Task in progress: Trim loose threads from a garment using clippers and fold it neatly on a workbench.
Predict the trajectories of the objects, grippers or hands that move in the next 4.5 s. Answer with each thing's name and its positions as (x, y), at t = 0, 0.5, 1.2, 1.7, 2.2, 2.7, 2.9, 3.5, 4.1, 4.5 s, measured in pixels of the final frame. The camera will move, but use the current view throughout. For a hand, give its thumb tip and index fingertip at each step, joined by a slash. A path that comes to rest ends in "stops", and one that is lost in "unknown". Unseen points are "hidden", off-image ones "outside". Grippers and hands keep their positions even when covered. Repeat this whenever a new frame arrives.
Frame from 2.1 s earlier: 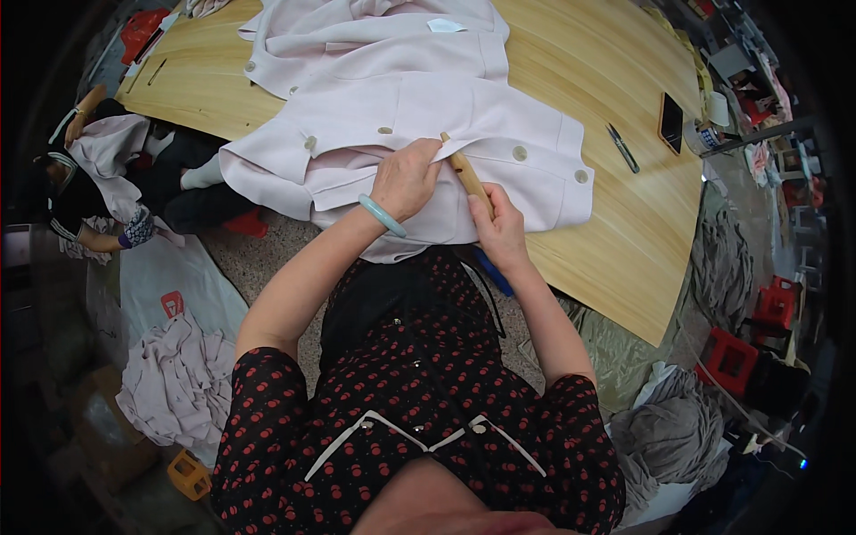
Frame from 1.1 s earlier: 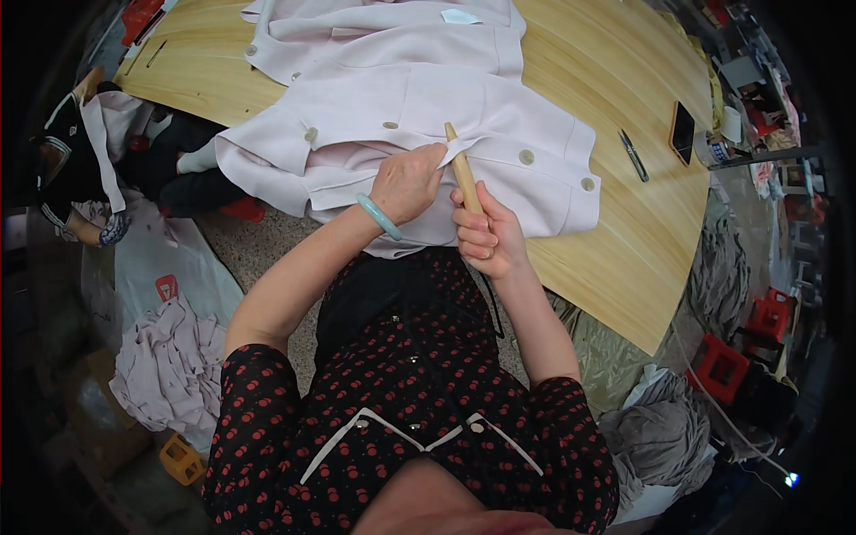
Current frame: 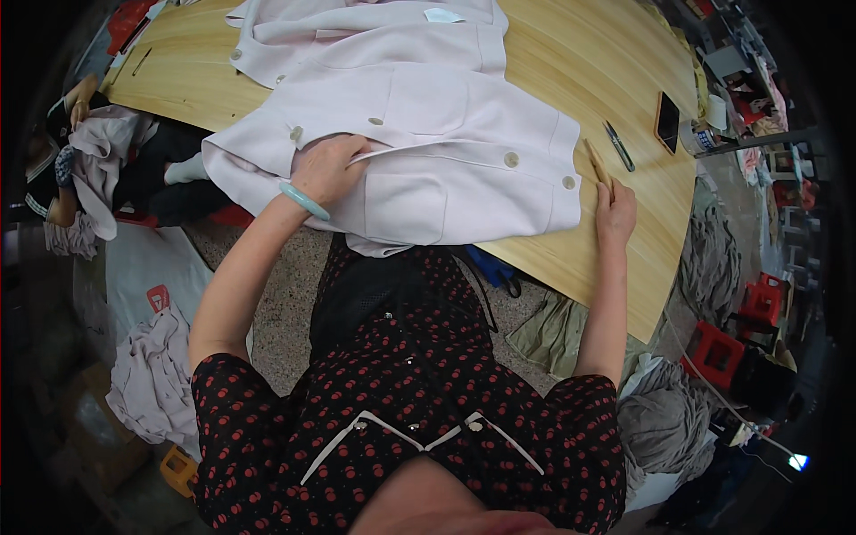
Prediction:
left hand: (361, 157)/(359, 150) (340, 168)/(345, 156) (417, 151)/(409, 146) (446, 135)/(439, 130) (449, 136)/(438, 138) (447, 155)/(441, 145) (444, 153)/(442, 144) stops
right hand: (605, 185)/(611, 180) (526, 175)/(538, 147) (473, 184)/(470, 175) (470, 161)/(464, 153) (465, 149)/(464, 143) (464, 154)/(463, 148) (464, 153)/(461, 146) stops

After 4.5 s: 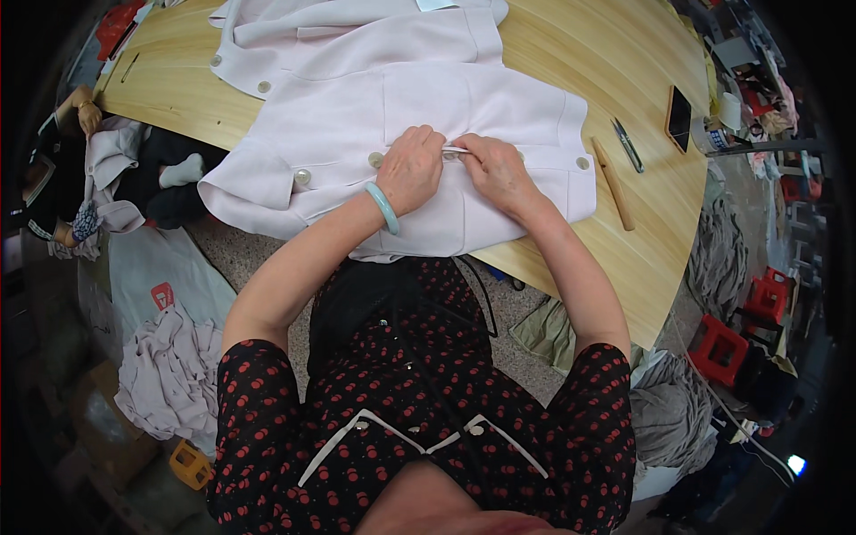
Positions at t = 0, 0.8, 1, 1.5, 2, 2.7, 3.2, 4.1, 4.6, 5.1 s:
left hand: (438, 155)/(439, 150) (437, 161)/(442, 150) (437, 164)/(444, 151) (442, 160)/(446, 149) (444, 164)/(445, 154) (445, 162)/(444, 155) (440, 159)/(445, 152) (442, 158)/(440, 156) (446, 168)/(445, 162) (411, 168)/(420, 151)

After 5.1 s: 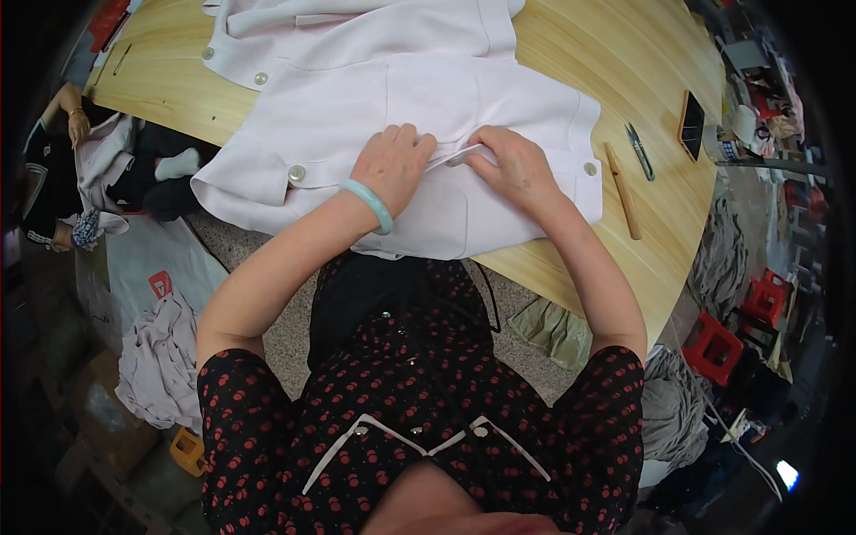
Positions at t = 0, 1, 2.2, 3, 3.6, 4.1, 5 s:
pale pink buttoned jacket: (404, 150) (374, 160) stops
left hand: (413, 167)/(422, 149) (373, 165)/(362, 144) (374, 142)/(364, 143) (370, 165)/(365, 152) stops
right hand: (475, 157)/(477, 143) (388, 196)/(383, 185) (387, 169)/(383, 159) (392, 165)/(394, 161) (392, 163)/(393, 160) (396, 163)/(396, 158) (399, 159)/(396, 153)

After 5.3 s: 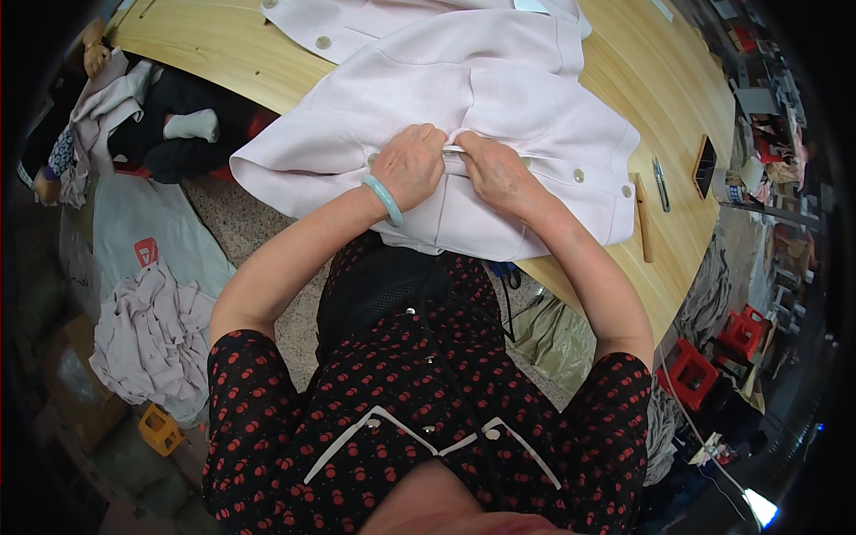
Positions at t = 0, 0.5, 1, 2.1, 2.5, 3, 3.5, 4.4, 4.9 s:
pale pink buttoned jacket: (448, 150) (450, 148) (445, 148) (424, 147) (417, 143) (422, 141) (427, 135) stops
left hand: (437, 155)/(436, 148) (436, 154)/(440, 143) (424, 154)/(412, 145) (341, 125)/(354, 137) (360, 140)/(355, 151) (358, 138)/(360, 147) (358, 138)/(356, 147) (363, 155)/(362, 155) (366, 153)/(367, 146)
right hand: (471, 155)/(465, 148) (468, 151)/(463, 147) (460, 147)/(463, 148) (383, 202)/(369, 197) (361, 174)/(353, 165) (369, 160)/(363, 149) (375, 154)/(375, 142) (384, 154)/(389, 152) (378, 161)/(379, 157)

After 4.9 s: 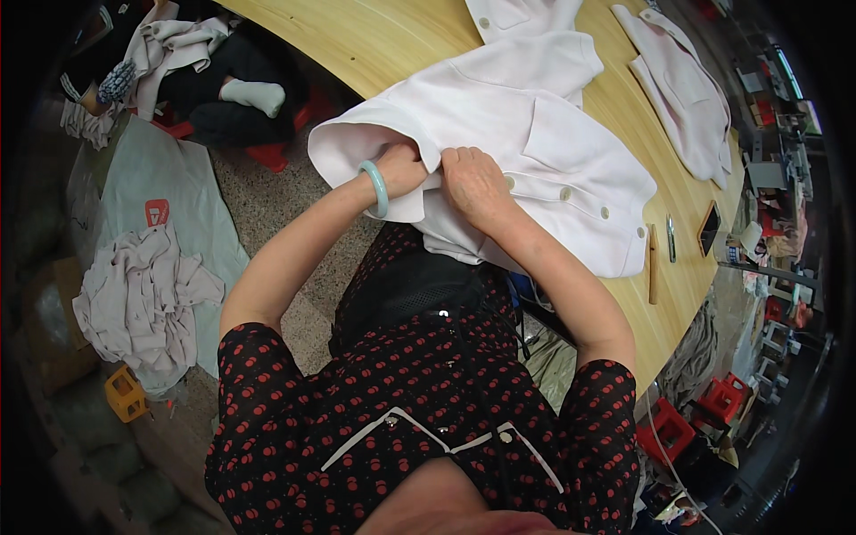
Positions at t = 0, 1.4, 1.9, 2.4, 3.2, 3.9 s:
left hand: (439, 158)/(437, 154) (435, 153)/(429, 155) (436, 163)/(429, 159) (439, 176)/(432, 172) stops

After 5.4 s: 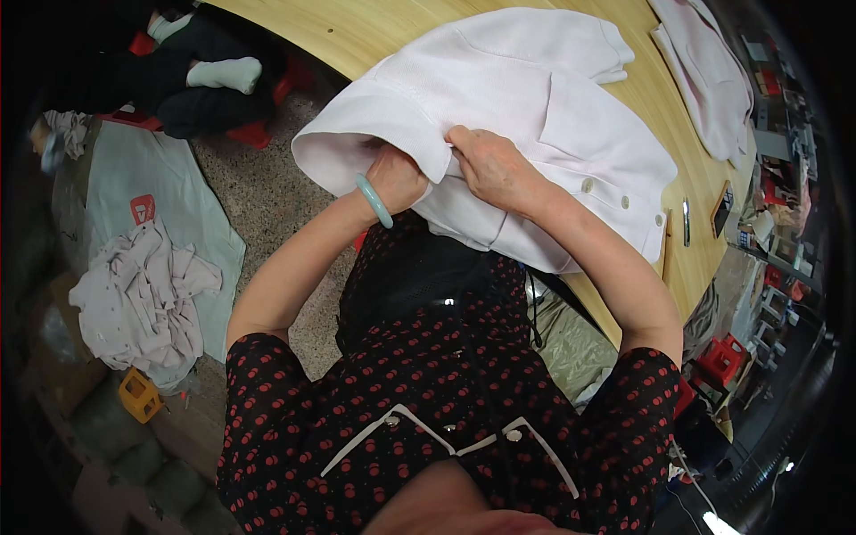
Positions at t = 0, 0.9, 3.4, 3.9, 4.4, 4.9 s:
pale pink buttoned jacket: (506, 136) (506, 142) (129, 326) stops
pale pink buttoned jacket: (706, 74) (706, 74) (706, 74) (708, 60) (696, 73) (662, 81)
left hand: (432, 160)/(440, 144) (422, 155)/(426, 138) (215, 232)/(207, 226) (321, 154)/(307, 124) (427, 89)/(428, 64) (582, 31)/(550, 31)
right hand: (461, 151)/(454, 142) (435, 137)/(451, 144) (580, 112)/(578, 103) (694, 139)/(701, 127) (640, 73)/(635, 70) (684, 107)/(691, 103)

